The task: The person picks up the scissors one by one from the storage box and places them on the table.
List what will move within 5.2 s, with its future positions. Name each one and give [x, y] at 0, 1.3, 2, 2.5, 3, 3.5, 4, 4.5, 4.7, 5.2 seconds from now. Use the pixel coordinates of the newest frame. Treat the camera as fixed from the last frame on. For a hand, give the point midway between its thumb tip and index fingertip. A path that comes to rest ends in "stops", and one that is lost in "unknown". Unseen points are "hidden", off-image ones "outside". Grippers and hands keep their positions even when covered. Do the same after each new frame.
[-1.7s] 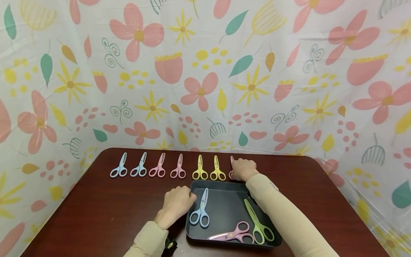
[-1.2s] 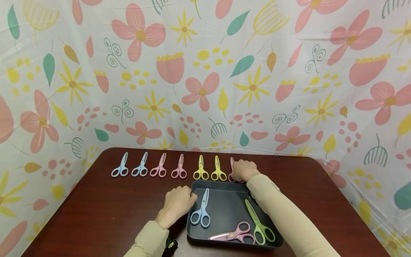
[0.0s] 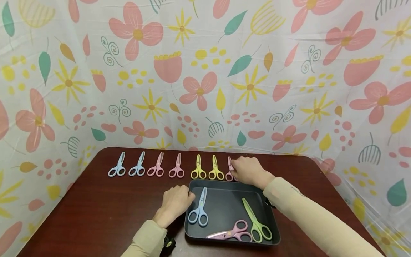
pink scissors: [232, 233] [230, 233] [228, 231] [226, 219] [231, 208] [242, 183] [250, 169] stops
right hand: [240, 172] [250, 233] [247, 230] [244, 219] [250, 209] [259, 187] [264, 176] [260, 173] [258, 175] [257, 176]

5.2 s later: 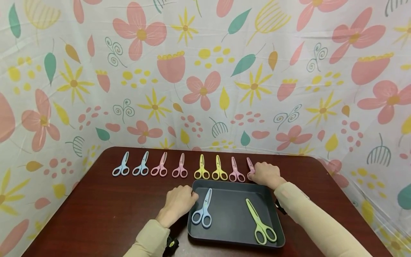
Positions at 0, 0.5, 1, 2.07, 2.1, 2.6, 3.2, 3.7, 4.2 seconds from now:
right hand: [261, 176] [260, 178] [261, 176] [254, 185] [254, 186] [258, 209] [268, 230] stops

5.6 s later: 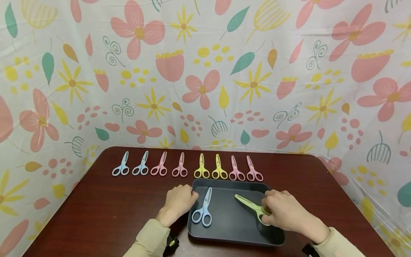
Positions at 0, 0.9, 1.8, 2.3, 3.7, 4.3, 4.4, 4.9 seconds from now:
green scissors: [256, 208] [265, 189] [278, 170] [275, 169] [271, 168] stops
right hand: [275, 216] [283, 196] [293, 179] [289, 176] [281, 176] stops

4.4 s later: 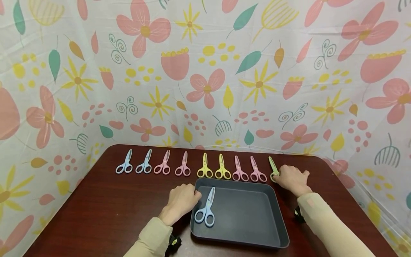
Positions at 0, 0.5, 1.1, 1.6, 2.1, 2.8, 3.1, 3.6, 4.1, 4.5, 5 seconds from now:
light blue scissors: [207, 208] [207, 208] [207, 208] [207, 208] [207, 208] [208, 208] [210, 207] [216, 205] [217, 204] [227, 198] [251, 181]
right hand: [285, 179] [286, 178] [267, 170] [241, 188] [220, 212] [223, 225] [224, 219] [233, 212] [235, 209] [246, 203] [270, 189]

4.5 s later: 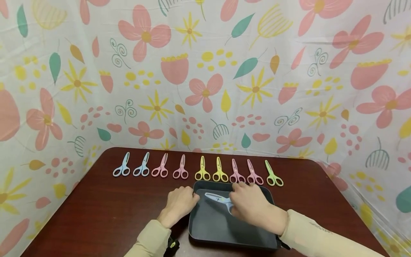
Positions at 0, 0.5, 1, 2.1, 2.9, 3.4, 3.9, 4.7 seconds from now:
light blue scissors: [225, 201] [248, 183] [269, 170] [285, 167] [289, 173] stops
right hand: [244, 205] [267, 191] [284, 179] [298, 177] [301, 182] [300, 185] stops

